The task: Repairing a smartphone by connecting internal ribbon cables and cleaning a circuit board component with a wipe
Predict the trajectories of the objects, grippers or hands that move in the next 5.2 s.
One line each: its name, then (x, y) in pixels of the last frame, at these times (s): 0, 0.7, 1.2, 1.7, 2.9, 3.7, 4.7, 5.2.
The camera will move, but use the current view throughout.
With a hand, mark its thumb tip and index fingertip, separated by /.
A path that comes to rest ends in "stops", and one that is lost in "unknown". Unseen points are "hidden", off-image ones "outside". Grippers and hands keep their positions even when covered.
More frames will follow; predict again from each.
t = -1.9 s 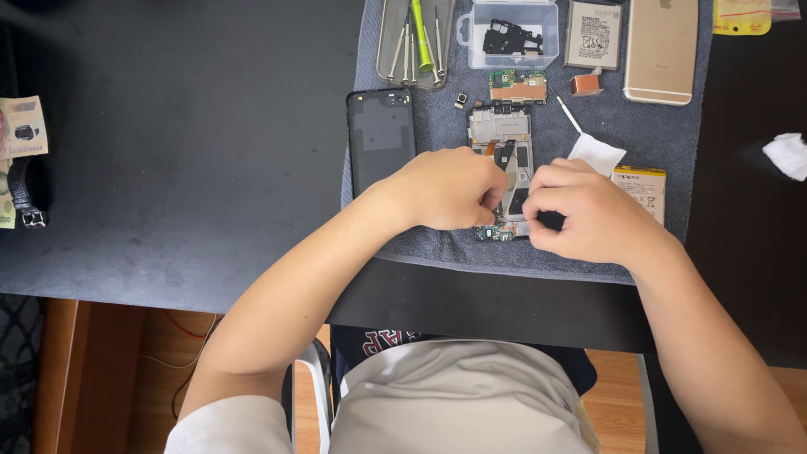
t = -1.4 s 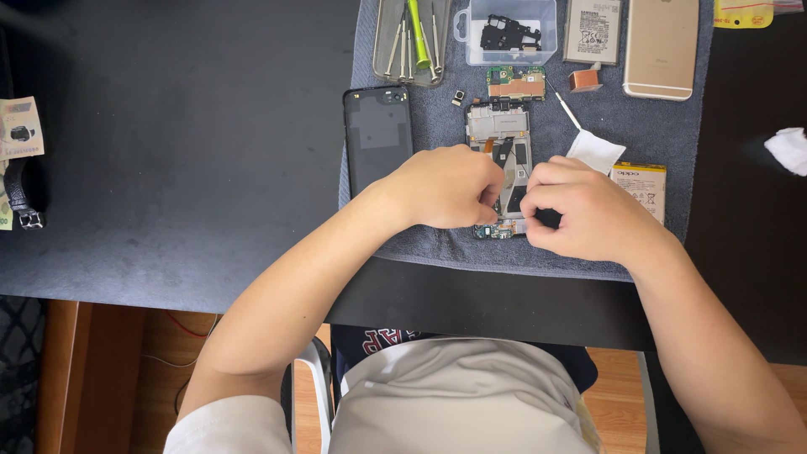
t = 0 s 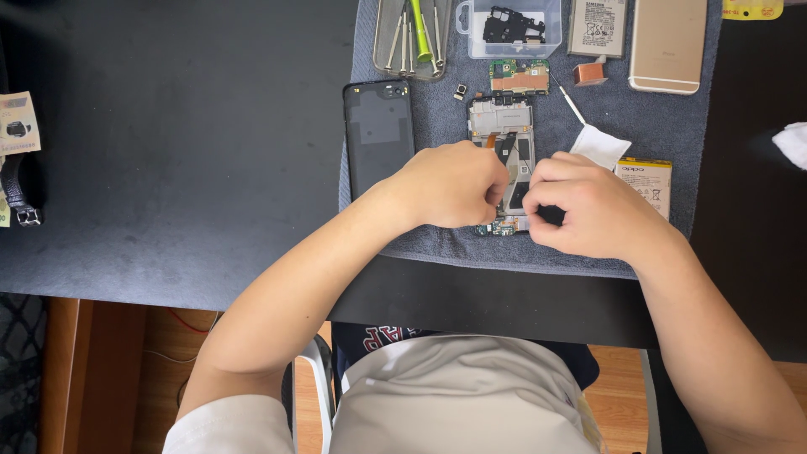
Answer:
left hand: (481, 213)/(488, 213) (480, 211)/(488, 213) (480, 211)/(486, 212) (466, 144)/(476, 152) (463, 135)/(461, 137) (487, 159)/(487, 159) (497, 204)/(493, 209) (496, 211)/(499, 207)
right hand: (529, 212)/(544, 220) (529, 212)/(543, 220) (528, 213)/(541, 220) (542, 210)/(538, 213) (533, 193)/(532, 190) (546, 178)/(541, 170) (533, 209)/(533, 215) (510, 214)/(511, 218)

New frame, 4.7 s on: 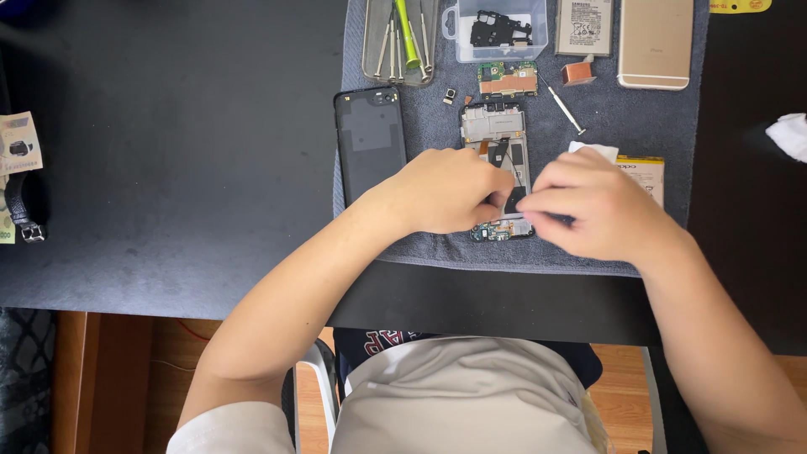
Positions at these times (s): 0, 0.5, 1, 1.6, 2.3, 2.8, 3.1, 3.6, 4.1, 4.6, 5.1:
left hand: (489, 205)/(486, 210) (489, 213)/(491, 209) (482, 212)/(494, 210) (481, 215)/(490, 209) (483, 219)/(488, 209) (475, 215)/(492, 205) (474, 214)/(494, 202) (473, 212)/(496, 201) (481, 210)/(496, 199) (487, 216)/(496, 197) (487, 215)/(493, 194)
right hand: (525, 210)/(525, 216) (503, 215)/(504, 219) (499, 220)/(501, 215) (512, 221)/(507, 221) (512, 214)/(509, 205) (507, 215)/(507, 205) (507, 220)/(507, 211) (503, 221)/(503, 213) stops

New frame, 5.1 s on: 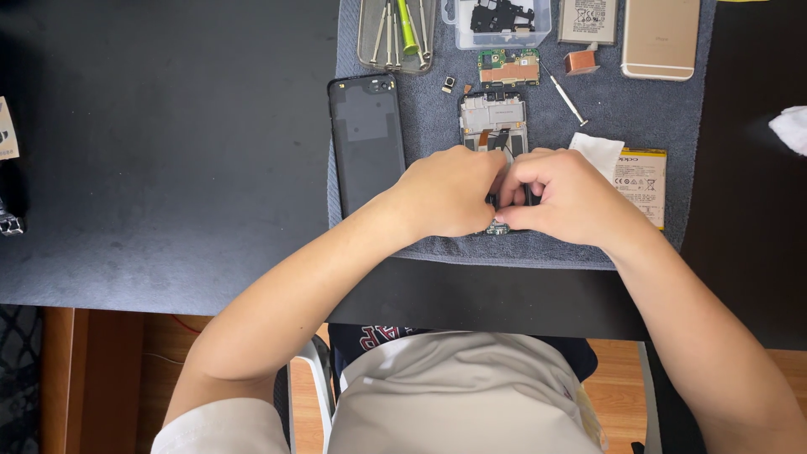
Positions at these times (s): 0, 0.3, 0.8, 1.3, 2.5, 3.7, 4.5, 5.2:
left hand: (487, 209)/(493, 187) (487, 208)/(494, 191) (482, 209)/(493, 197) (491, 209)/(495, 194) (486, 208)/(491, 205) (486, 208)/(493, 206) (478, 207)/(484, 203) (481, 213)/(483, 203)
right hand: (503, 219)/(499, 208) (502, 218)/(501, 208) (520, 215)/(520, 209) (520, 215)/(519, 211) (521, 215)/(520, 211) (522, 207)/(521, 200) (519, 208)/(517, 196) (508, 206)/(510, 196)

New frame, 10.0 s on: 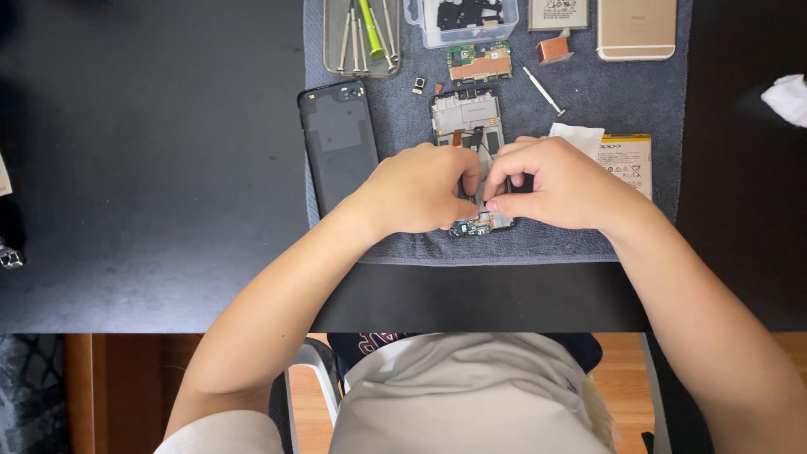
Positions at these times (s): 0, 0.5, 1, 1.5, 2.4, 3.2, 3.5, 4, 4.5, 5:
left hand: (469, 209)/(471, 198) (471, 212)/(471, 197) (469, 210)/(474, 202) (469, 170)/(472, 194) (466, 200)/(463, 201) (464, 207)/(460, 199) (467, 211)/(460, 199) (459, 207)/(459, 198) stops
right hand: (494, 208)/(496, 206) (497, 206)/(496, 205) (491, 211)/(490, 205) (499, 215)/(498, 204) (486, 205)/(488, 190) (483, 203)/(487, 197) (486, 206)/(487, 197) (485, 212)/(486, 200) (485, 207)/(479, 198) (491, 204)/(490, 197)

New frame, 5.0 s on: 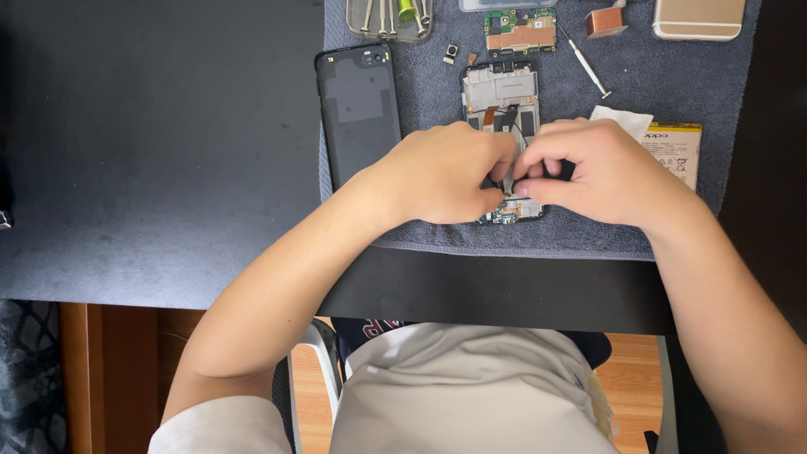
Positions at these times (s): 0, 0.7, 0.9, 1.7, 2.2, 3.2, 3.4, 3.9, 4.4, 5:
left hand: (489, 191)/(489, 183) (488, 188)/(491, 182) (484, 186)/(491, 180) (497, 191)/(494, 190) (493, 191)/(488, 189) (473, 187)/(480, 195) (485, 197)/(481, 195) (472, 194)/(478, 195) (474, 193)/(488, 192) (488, 199)/(487, 188)
right hand: (519, 192)/(518, 184) (528, 195)/(525, 177) (523, 196)/(521, 178) (521, 196)/(519, 178) (516, 202)/(515, 185) (510, 207)/(525, 201) (511, 200)/(525, 198) (508, 205)/(523, 195) (504, 209)/(516, 194) (505, 208)/(513, 191)

